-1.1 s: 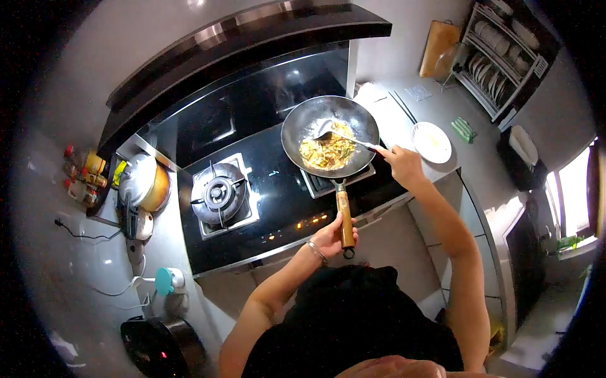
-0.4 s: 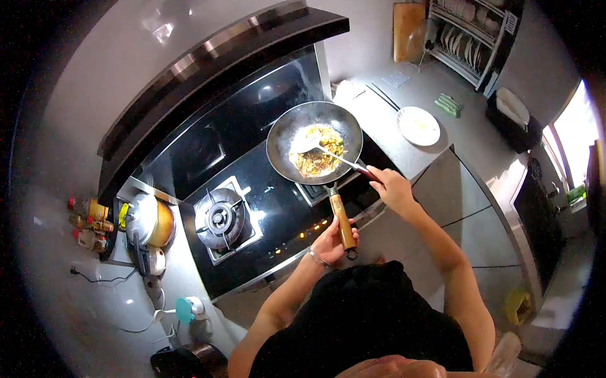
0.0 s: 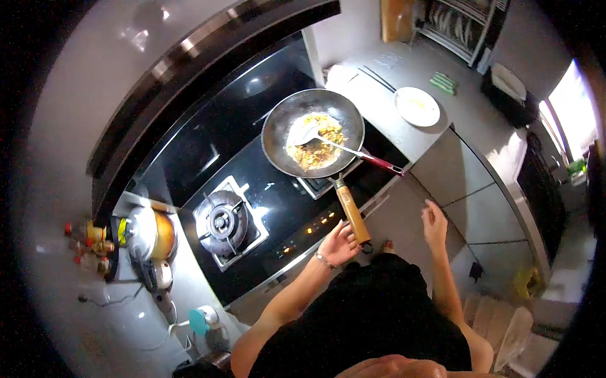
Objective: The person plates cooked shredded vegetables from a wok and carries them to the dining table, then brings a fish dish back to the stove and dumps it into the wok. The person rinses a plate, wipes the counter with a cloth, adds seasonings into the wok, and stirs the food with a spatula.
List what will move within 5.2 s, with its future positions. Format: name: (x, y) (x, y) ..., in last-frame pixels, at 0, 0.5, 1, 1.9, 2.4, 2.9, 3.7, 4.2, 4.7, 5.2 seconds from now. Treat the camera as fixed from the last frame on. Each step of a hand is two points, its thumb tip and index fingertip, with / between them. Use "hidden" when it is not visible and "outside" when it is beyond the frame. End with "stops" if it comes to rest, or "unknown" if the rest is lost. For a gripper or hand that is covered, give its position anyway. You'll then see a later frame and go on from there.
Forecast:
green and white striped cloth: (443, 83) (443, 83) (443, 83) (443, 83) (457, 94) (515, 166) (548, 223) (489, 114) hidden hidden
left hand: (342, 222)/(356, 229) (381, 248)/(385, 248) (468, 279)/(469, 281) (466, 107)/(461, 97) (463, 105)/(459, 100) (496, 150)/(496, 148) (518, 169)/(515, 169) (491, 106)/(485, 106) (540, 241)/(543, 243) (496, 337)/(491, 343)
right hand: (425, 212)/(426, 203) (461, 249)/(462, 241) (495, 316)/(496, 311) (526, 241)/(525, 239) (537, 199)/(535, 197) (508, 171)/(513, 160) (544, 225)/(545, 224) (524, 151)/(526, 145) (535, 250)/(533, 247) (455, 366)/(452, 365)

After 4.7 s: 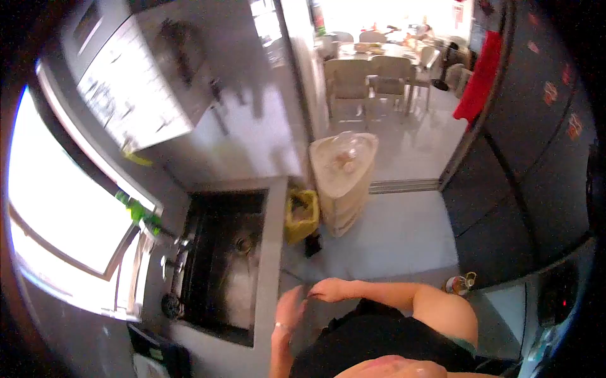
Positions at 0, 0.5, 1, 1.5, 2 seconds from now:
left hand: (305, 301)/(298, 287) (411, 237)/(413, 229) (413, 154)/(409, 152) (425, 106)/(423, 105) (402, 102)/(397, 103)
right hand: (318, 298)/(314, 297) (450, 242)/(448, 242) (437, 153)/(435, 154) (435, 116)/(434, 118) (432, 110)/(431, 111)

